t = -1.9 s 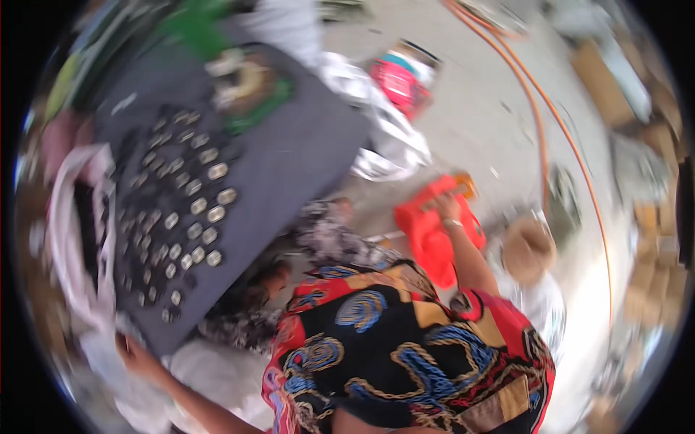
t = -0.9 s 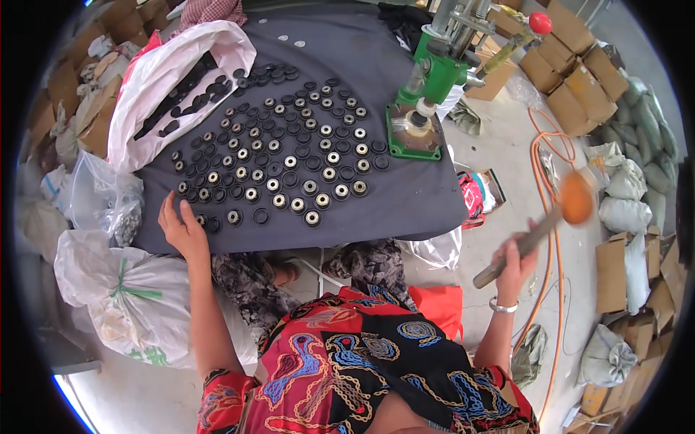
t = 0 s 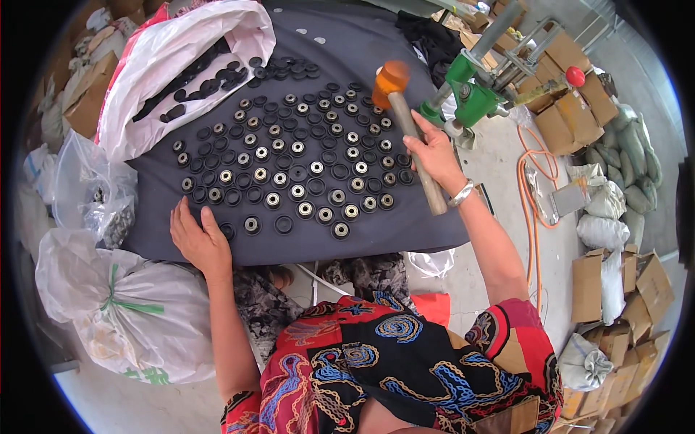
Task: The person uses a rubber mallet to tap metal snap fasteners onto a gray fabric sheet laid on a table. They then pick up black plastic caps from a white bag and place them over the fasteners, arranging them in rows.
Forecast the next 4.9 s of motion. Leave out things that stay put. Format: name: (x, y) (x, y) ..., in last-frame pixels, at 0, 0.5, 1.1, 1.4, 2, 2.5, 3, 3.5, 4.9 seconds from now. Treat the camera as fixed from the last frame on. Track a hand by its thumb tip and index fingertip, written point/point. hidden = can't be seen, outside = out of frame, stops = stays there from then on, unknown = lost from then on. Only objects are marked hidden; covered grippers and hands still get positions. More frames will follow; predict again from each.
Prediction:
orange-headed mallet with wooden handle: (406, 123) (386, 92) (392, 103) (388, 124) (371, 113) (373, 106) (369, 127) (373, 144) (419, 140)
right hand: (404, 141)/(411, 113) (384, 106)/(389, 80) (387, 117)/(393, 92) (386, 137)/(388, 113) (369, 123)/(372, 99) (369, 118)/(369, 95) (370, 138)/(370, 111) (377, 163)/(376, 133) (414, 155)/(420, 130)

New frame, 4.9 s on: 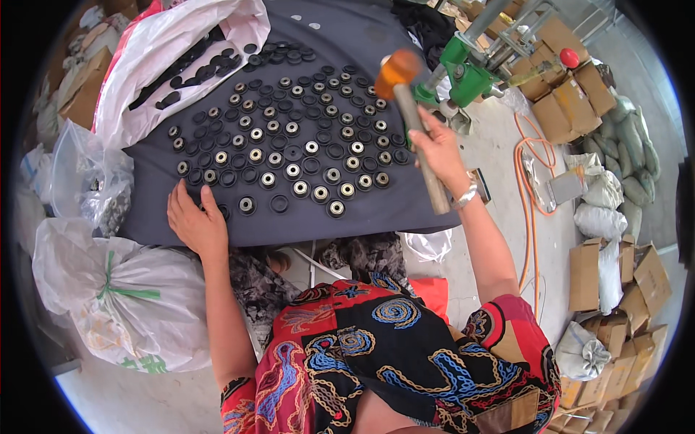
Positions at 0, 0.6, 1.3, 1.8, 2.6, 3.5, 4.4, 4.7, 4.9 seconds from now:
orange-headed mallet with wooden handle: (413, 120) (420, 135) (419, 163) (433, 188) (399, 150) (405, 206) (397, 210) (383, 229) (376, 209)
right hand: (408, 135)/(413, 111) (419, 152)/(423, 125) (422, 187)/(424, 155) (437, 221)/(442, 183) (401, 177)/(404, 140) (419, 238)/(417, 200) (412, 250)/(407, 210) (403, 262)/(394, 219) (394, 249)/(386, 205)

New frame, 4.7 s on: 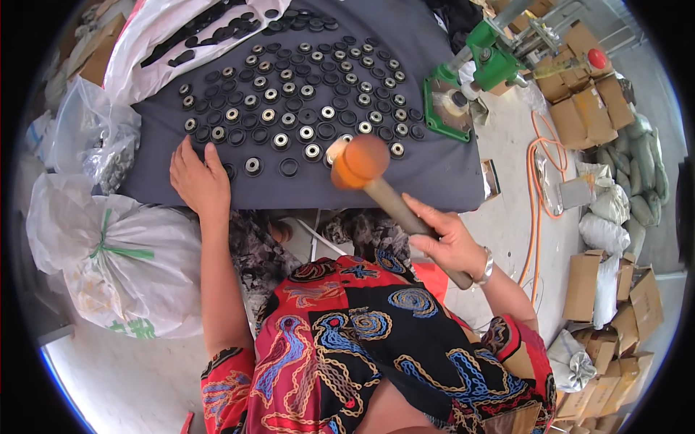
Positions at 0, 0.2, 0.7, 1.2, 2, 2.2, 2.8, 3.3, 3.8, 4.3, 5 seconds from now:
orange-headed mallet with wooden handle: (394, 204) (389, 182) (365, 177) (343, 145) (276, 139) (261, 146) (233, 135) (215, 98) (212, 92) (272, 121) (275, 68)
left hand: (210, 144)/(186, 138) (210, 143)/(186, 137) (212, 143)/(186, 137) (212, 143)/(185, 138) (171, 150)/(161, 144) (175, 149)/(164, 142) (166, 159)/(156, 149) (173, 156)/(160, 149) (178, 151)/(162, 145) stops
right hand: (411, 241)/(406, 194) (403, 226)/(399, 179) (379, 208)/(374, 161) (361, 187)/(353, 141) (296, 179)/(283, 127) (271, 168)/(261, 125) (251, 163)/(237, 120) (217, 121)/(213, 87) (207, 101)/(203, 78) (280, 138)/(270, 103) (277, 88)/(272, 56)

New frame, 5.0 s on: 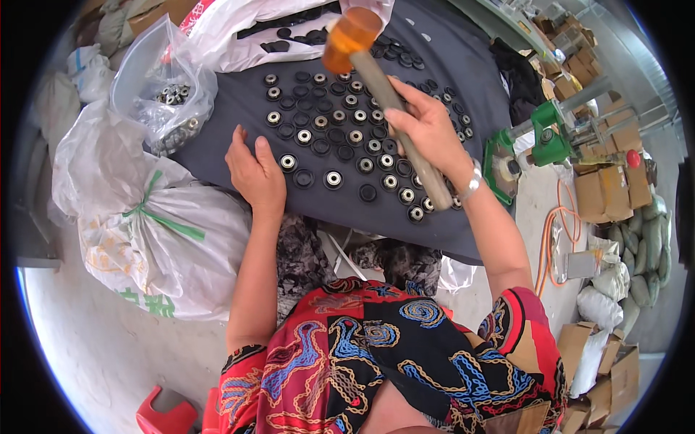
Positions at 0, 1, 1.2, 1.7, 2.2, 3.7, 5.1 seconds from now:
orange-headed mallet with wooden handle: (384, 98) (388, 85) (402, 83) (406, 107) (417, 126) (437, 149) (414, 180)
right hand: (384, 118)/(381, 83) (383, 87)/(385, 69) (397, 91)/(398, 70) (405, 126)/(404, 97) (418, 138)/(417, 111) (438, 168)/(439, 134) (420, 205)/(418, 166)

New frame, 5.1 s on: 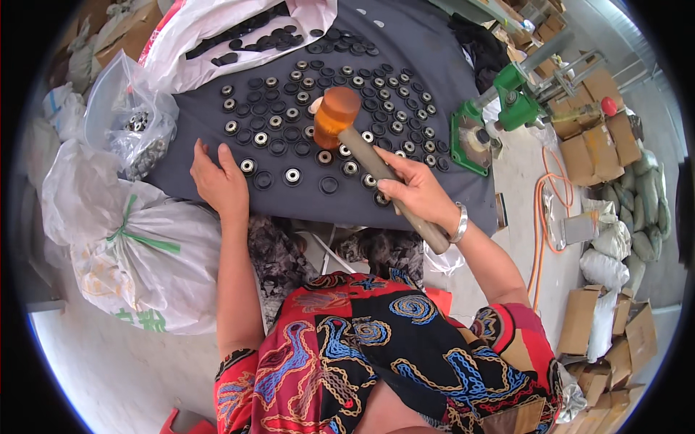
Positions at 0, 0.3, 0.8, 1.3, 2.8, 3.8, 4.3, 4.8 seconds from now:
orange-headed mallet with wooden handle: (371, 162) (392, 174) (373, 184) (427, 157) (433, 148) (393, 83) (381, 84) (394, 67)
right hand: (381, 186)/(374, 147) (401, 198)/(398, 158) (382, 211)/(378, 167) (434, 192)/(432, 152) (435, 167)/(434, 139) (387, 103)/(387, 80) (375, 90)/(376, 73) (387, 79)/(390, 58)

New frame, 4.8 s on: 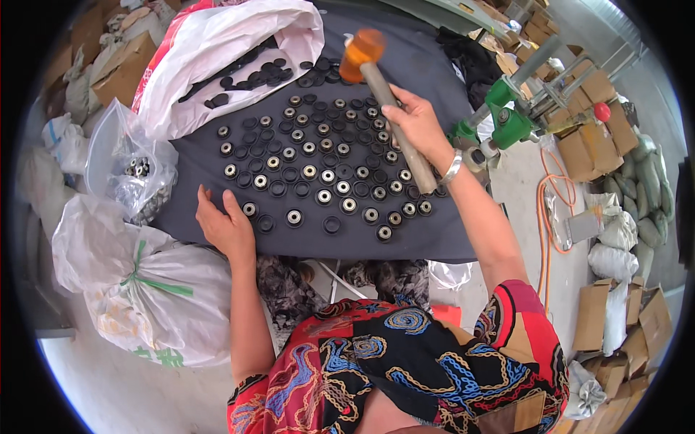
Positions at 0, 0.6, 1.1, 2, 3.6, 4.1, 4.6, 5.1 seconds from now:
orange-headed mallet with wooden handle: (386, 100) (383, 81) (421, 130) (459, 150) (432, 306) stops
left hand: (226, 192)/(201, 187) (226, 191)/(203, 187) (224, 192)/(200, 186) (219, 187)/(196, 183) (219, 201)/(207, 189) (268, 229)/(266, 214) (265, 226)/(264, 209) (273, 225)/(266, 207)
right hand: (379, 113)/(381, 89) (378, 90)/(380, 68) (414, 137)/(418, 118) (445, 162)/(448, 139) (423, 322)/(430, 316) (455, 276)/(456, 271) (491, 200)/(490, 198) (484, 197)/(481, 196)

